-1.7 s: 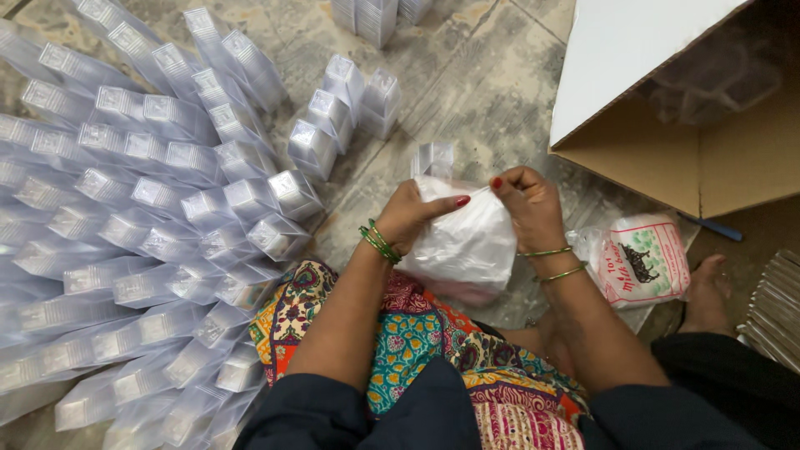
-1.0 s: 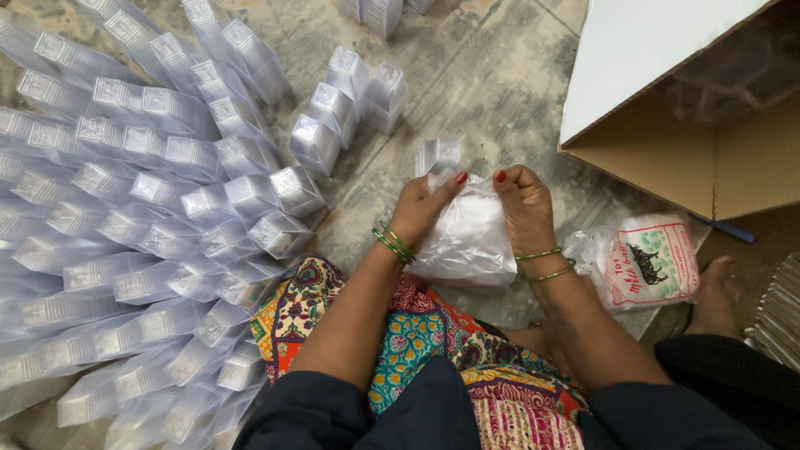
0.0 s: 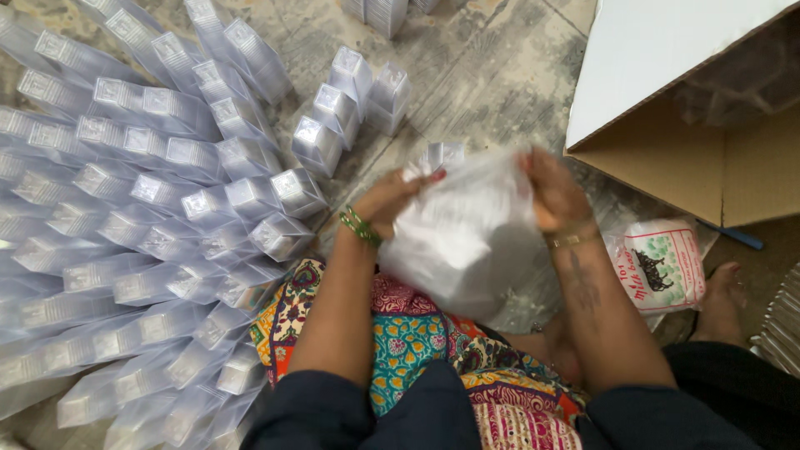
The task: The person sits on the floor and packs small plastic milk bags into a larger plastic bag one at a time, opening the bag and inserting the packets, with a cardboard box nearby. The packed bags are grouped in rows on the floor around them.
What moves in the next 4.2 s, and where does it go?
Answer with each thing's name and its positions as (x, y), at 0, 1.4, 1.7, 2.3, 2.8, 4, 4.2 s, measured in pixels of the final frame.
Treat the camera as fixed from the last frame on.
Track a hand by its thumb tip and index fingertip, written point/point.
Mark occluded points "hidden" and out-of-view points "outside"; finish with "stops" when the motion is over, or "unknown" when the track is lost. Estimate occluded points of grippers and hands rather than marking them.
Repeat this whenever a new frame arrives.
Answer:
bunch of thin clear plastic bags: (450, 238) (442, 255) (445, 257) (441, 258) (413, 207) (459, 253) (463, 254)
stack of clear plastic containers: (444, 155) (488, 144) (515, 126) (473, 175) (464, 163) stops
left hand: (430, 179)/(437, 184) (425, 195)/(423, 192) (427, 203)/(422, 195) (434, 211)/(421, 193) (394, 134)/(402, 148) (459, 191)/(456, 195) (465, 214)/(464, 201)
right hand: (518, 164)/(500, 163) (479, 168)/(489, 124) (483, 155)/(498, 117) (471, 203)/(471, 160) (472, 200)/(496, 145) (495, 218)/(490, 213) (508, 208)/(502, 215)

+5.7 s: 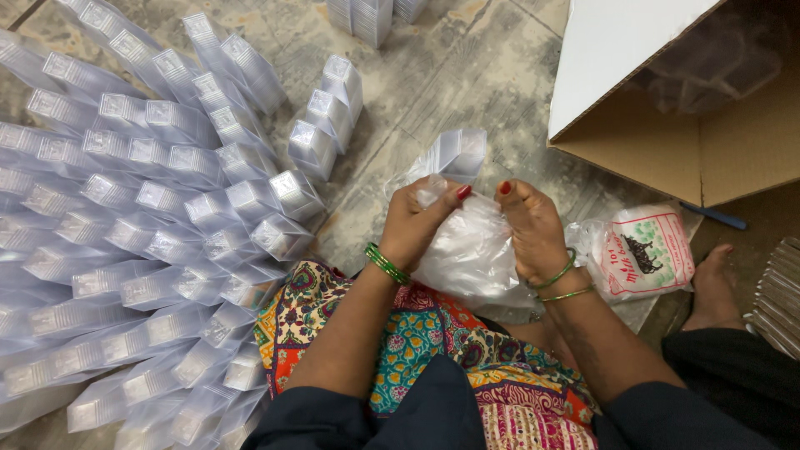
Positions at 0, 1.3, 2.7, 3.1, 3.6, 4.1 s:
bunch of thin clear plastic bags: (468, 246) (451, 213) (420, 263) (419, 267) (416, 268) (419, 277)
stack of clear plastic containers: (456, 154) hidden (612, 172) (635, 91) hidden hidden
printed milk bags packet: (642, 254) (642, 254) (642, 254) (642, 254) (642, 254) (685, 256)
left hand: (460, 194)/(463, 194) (415, 149)/(420, 152) (439, 202)/(437, 195) (436, 205)/(432, 200) (437, 206)/(432, 203) (439, 215)/(434, 208)
right hand: (508, 185)/(500, 206) (503, 135)/(492, 124) (527, 236)/(543, 205) (615, 94)/(616, 96) (628, 79)/(641, 74) (590, 242)/(594, 227)

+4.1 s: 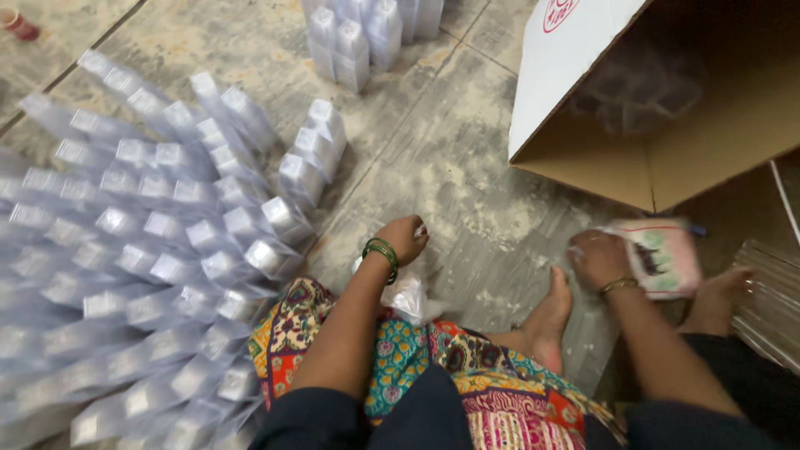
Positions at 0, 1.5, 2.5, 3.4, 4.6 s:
bunch of thin clear plastic bags: (408, 295) outside outside outside (445, 317)
printed milk bags packet: (652, 259) (690, 252) stops
stack of clear plastic containers: hidden (269, 389) (293, 302) (359, 237) (415, 252)
stack of clear plastic containers: hidden (229, 381) (272, 330) (326, 240) (355, 272)
stack of clear plastic containers: hidden (226, 408) (240, 349) (293, 239) (321, 277)
left hand: (425, 237)/(421, 231) (284, 410)/(195, 440) (298, 337)/(219, 385) (326, 275)/(279, 268) (370, 266)/(383, 260)
right hand: (570, 255)/(572, 241) (386, 262)/(366, 226) (343, 285)/(328, 249) (435, 269)/(433, 232) (422, 271)/(402, 222)

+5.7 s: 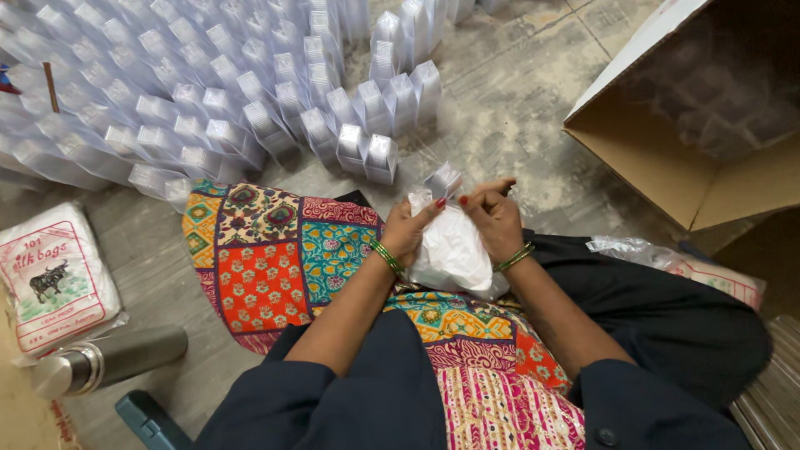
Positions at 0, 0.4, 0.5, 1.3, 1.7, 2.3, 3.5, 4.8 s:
bunch of thin clear plastic bags: (450, 252) (450, 249) (452, 250) (456, 233) (458, 239) (449, 247) (460, 239) (463, 269)
stack of clear plastic containers: (441, 183) (441, 183) (441, 183) hidden hidden (462, 147) (457, 160) (457, 160)
left hand: (439, 203)/(440, 199) (434, 197)/(437, 197) (435, 199)/(438, 199) (422, 183)/(421, 181) (426, 211)/(417, 197) (429, 211)/(422, 197) (422, 180)/(426, 162) (444, 202)/(444, 220)
right hand: (463, 202)/(469, 211) (465, 195)/(464, 196) (466, 192)/(465, 195) (479, 163)/(475, 159) (449, 144)/(457, 110) (449, 168)/(460, 131) (483, 211)/(485, 189) (490, 221)/(484, 230)

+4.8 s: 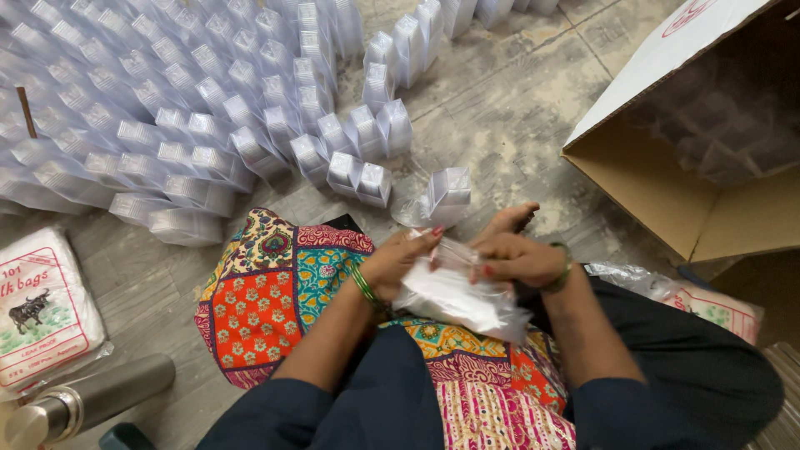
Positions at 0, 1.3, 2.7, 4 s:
bunch of thin clear plastic bags: (456, 294) (439, 270) (474, 286) (443, 257)
stack of clear plastic containers: (448, 195) (431, 217) hidden hidden
left hand: (435, 230)/(435, 248) (413, 225)/(415, 216) (451, 241)/(448, 232) (418, 189)/(429, 186)
right hand: (483, 252)/(477, 260) (423, 233)/(426, 212) (515, 186)/(523, 177) (460, 214)/(464, 215)

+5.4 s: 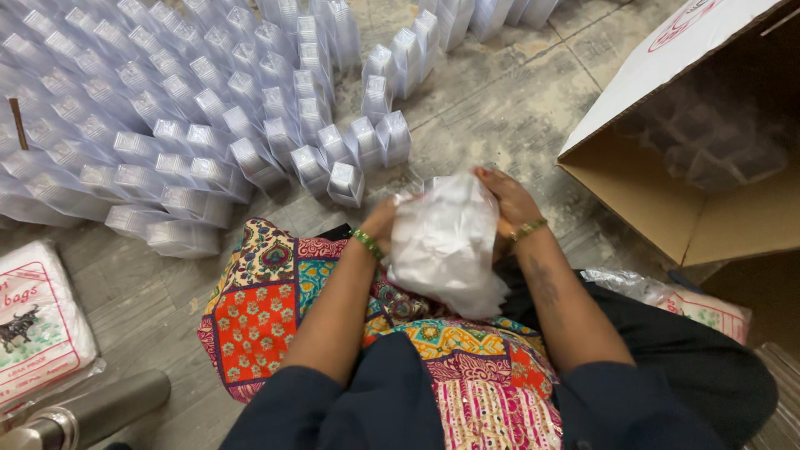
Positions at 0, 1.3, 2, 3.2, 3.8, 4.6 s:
bunch of thin clear plastic bags: (444, 247) (444, 276) (440, 274) (444, 281) (454, 281) (451, 276)
stack of clear plastic containers: hidden (488, 175) (454, 193) (441, 195) stops
left hand: (416, 196)/(424, 203) (421, 217)/(415, 210) (410, 215)/(408, 205) (402, 214)/(425, 206) (429, 233)/(437, 234) (408, 223)/(420, 235)
right hand: (478, 172)/(471, 174) (470, 192)/(483, 154) (443, 221)/(447, 184) (453, 242)/(457, 240) (466, 227)/(466, 230) (500, 222)/(477, 218)

